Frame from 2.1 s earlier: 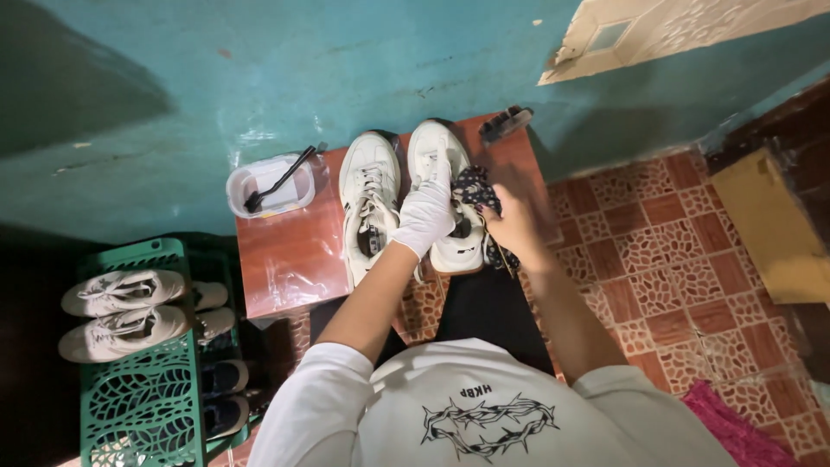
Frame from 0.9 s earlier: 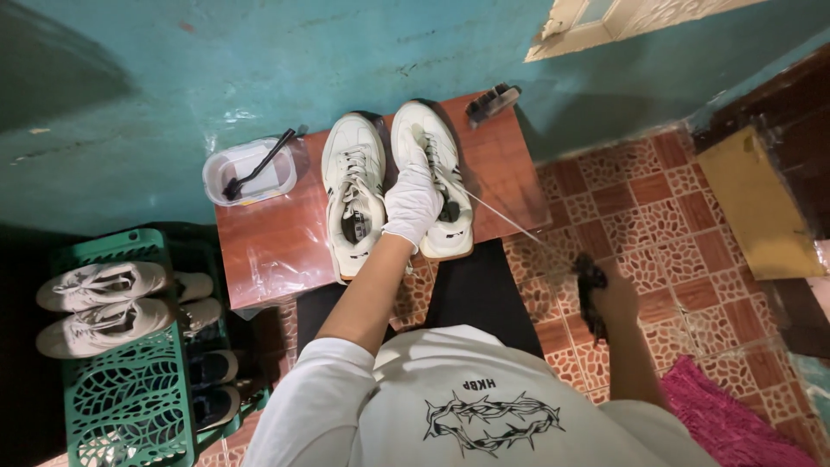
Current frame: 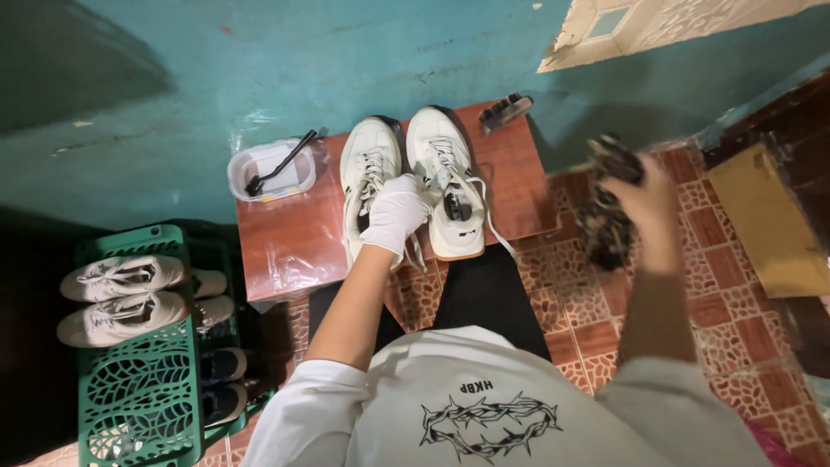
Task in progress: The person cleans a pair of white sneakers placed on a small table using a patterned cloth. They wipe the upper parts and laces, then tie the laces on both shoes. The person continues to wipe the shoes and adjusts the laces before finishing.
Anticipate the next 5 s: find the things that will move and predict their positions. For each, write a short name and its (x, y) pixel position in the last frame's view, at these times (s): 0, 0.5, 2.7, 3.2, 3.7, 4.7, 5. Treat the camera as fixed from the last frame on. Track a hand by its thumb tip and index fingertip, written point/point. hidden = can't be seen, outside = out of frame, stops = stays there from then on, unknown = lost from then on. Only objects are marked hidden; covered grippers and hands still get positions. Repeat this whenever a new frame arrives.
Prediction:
dark floral cloth: (607, 208) (478, 205) stops
white shoelace: (454, 174) (449, 170) (423, 208) (413, 192) (436, 175) (441, 173) (438, 159)
left hand: (434, 193)/(424, 198) (414, 198)/(414, 202) (271, 150)/(272, 172) outside/(372, 40) (364, 51)/(367, 73) (436, 192)/(424, 193) (435, 195)/(427, 191)
right hand: (600, 185)/(619, 164) (472, 178)/(473, 177) unknown

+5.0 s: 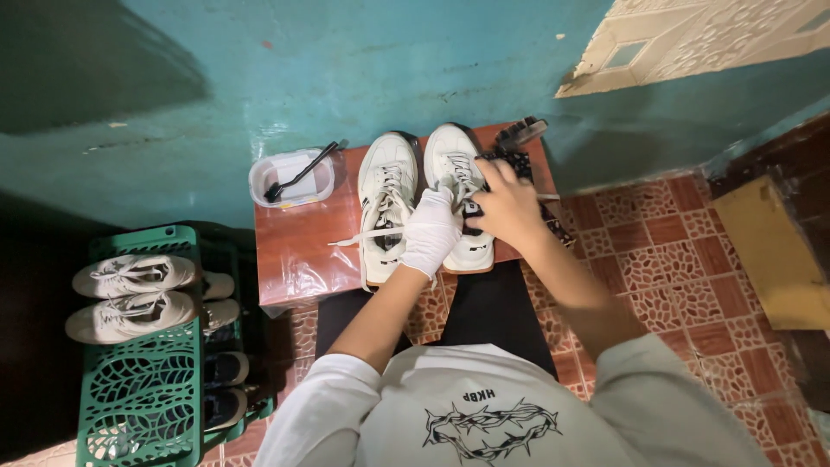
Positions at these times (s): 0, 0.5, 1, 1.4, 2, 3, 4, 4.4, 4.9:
dark floral cloth: (516, 166) (516, 166) (508, 181) (541, 197) (595, 233) (489, 213) (532, 215) (567, 224) (618, 232)
white sneaker: (458, 195) (458, 195) (463, 183) (466, 183) (474, 162) stops
left hand: (455, 207)/(448, 202) (464, 213)/(454, 196) (477, 212)/(462, 183) (476, 213)/(461, 180) (520, 207)/(524, 186) (467, 164)/(463, 150) (426, 176)/(427, 161) (412, 184)/(418, 174) (441, 196)/(445, 171)
right hand: (470, 220)/(475, 200) (469, 188)/(469, 188) (517, 232)/(509, 208) (587, 158)/(583, 157) (604, 203)/(598, 165) (572, 228)/(545, 199) (645, 197)/(658, 172) (728, 225)/(759, 184) (807, 252)/(828, 220)

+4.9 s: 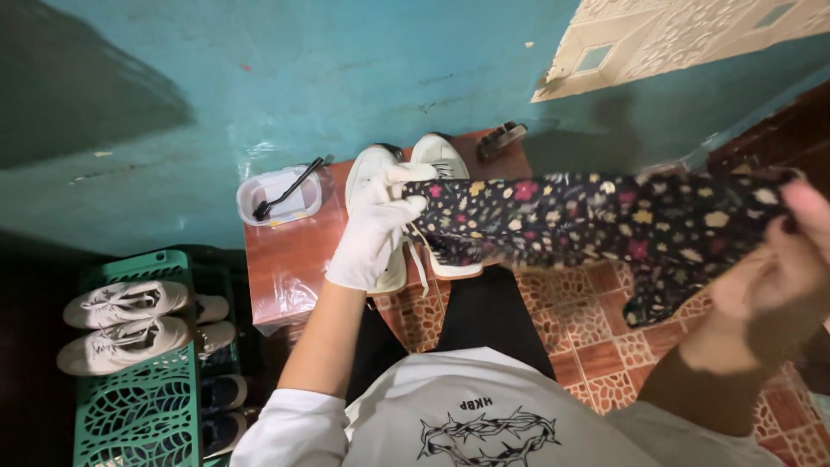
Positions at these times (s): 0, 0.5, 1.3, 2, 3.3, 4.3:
dark floral cloth: (597, 227) (606, 230) (575, 204) (517, 252) (491, 296) (507, 228)
left hand: (424, 203)/(426, 179) (388, 183)/(411, 164) (380, 182)/(388, 156) (347, 212)/(349, 217) (440, 177)/(426, 150) (476, 232)/(487, 225)

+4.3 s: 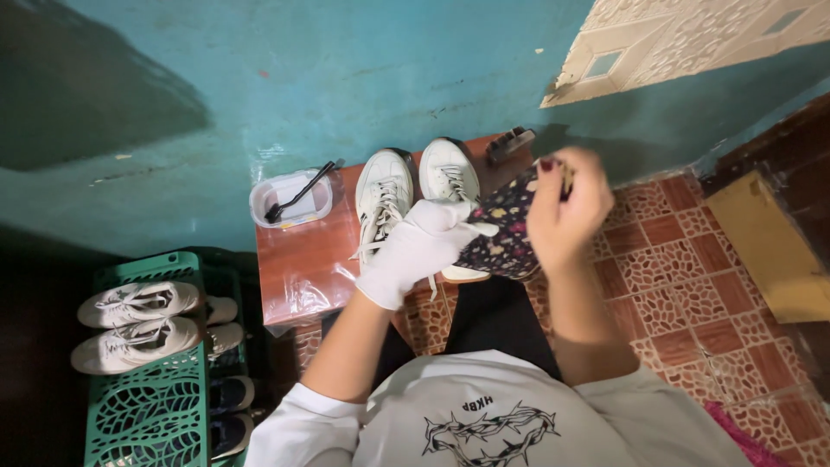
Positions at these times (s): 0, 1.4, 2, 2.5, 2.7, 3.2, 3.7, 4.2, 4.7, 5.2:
dark floral cloth: (508, 231) (548, 239) (474, 219) (505, 203) (478, 218) (533, 179) (495, 203) (456, 222) (455, 223) (447, 221)
white sneaker: (451, 191) (451, 191) (436, 193) (437, 196) (434, 192) (437, 195) (445, 193) (447, 190) (441, 187) (439, 192)
left hand: (478, 234)/(489, 228) (479, 200)/(449, 148) (492, 256)/(430, 209) (497, 263)/(425, 205) (494, 261)/(430, 206) (495, 254)/(413, 205) (494, 250)/(426, 200) (485, 264)/(479, 234) (485, 250)/(441, 211) (484, 252)/(455, 215)
right hand: (536, 156)/(539, 155) (557, 196)/(580, 173) (452, 251)/(446, 233) (483, 225)/(486, 216) (449, 236)/(456, 232) (555, 164)/(552, 168) (526, 190)/(515, 198) (454, 216)/(437, 204) (467, 211)/(440, 206) (463, 207)/(438, 206)

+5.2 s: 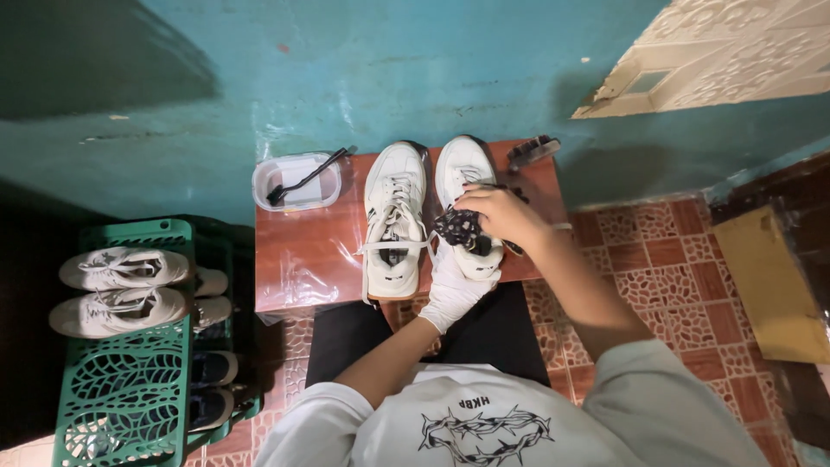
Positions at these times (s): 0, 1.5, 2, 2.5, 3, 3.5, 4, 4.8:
dark floral cloth: (464, 227) (494, 181) (547, 179) (528, 257) (471, 240) (524, 217) (540, 229) (578, 248)
left hand: (499, 264)/(473, 221) (510, 266)/(442, 200) (512, 262)/(441, 196) (505, 262)/(451, 199) (514, 254)/(466, 205) (511, 264)/(451, 200) (511, 263)/(447, 197) (481, 251)/(457, 219)
right hand: (482, 214)/(457, 210) (470, 202)/(478, 212) (539, 189)/(538, 197) (518, 271)/(522, 250) (458, 263)/(460, 237) (522, 230)/(539, 223) (564, 216)/(559, 210) (599, 250)/(589, 231)

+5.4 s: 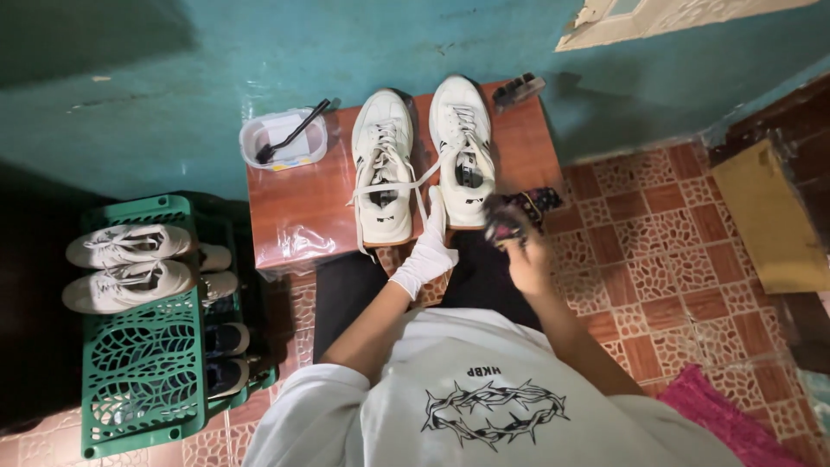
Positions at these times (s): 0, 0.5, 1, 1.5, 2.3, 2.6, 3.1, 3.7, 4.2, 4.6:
dark floral cloth: (519, 214) (502, 220) (537, 171) (612, 183) (532, 167) stops
white sneaker: (462, 152) (461, 150) (461, 151) (461, 159) (452, 173) stops
white shoelace: (464, 128) (464, 128) (464, 128) (464, 128) (463, 159) (463, 156) (457, 151) (454, 148) (453, 153) (459, 162)
left hand: (462, 245)/(426, 179) (452, 261)/(431, 187) (472, 240)/(449, 170) (441, 188)/(428, 155) (432, 186)/(431, 187) (435, 181)/(434, 180) (433, 192)/(435, 186) (420, 181)/(424, 178) (424, 156)/(426, 163) (416, 116)/(418, 111)
right hand: (496, 236)/(504, 209) (485, 259)/(464, 242) (529, 202)/(533, 200) (635, 167)/(642, 168) (479, 188)/(482, 180) (481, 172)/(483, 163) (471, 182)/(463, 165) (460, 173)/(466, 168) (488, 149)/(478, 140) (543, 73)/(519, 75)

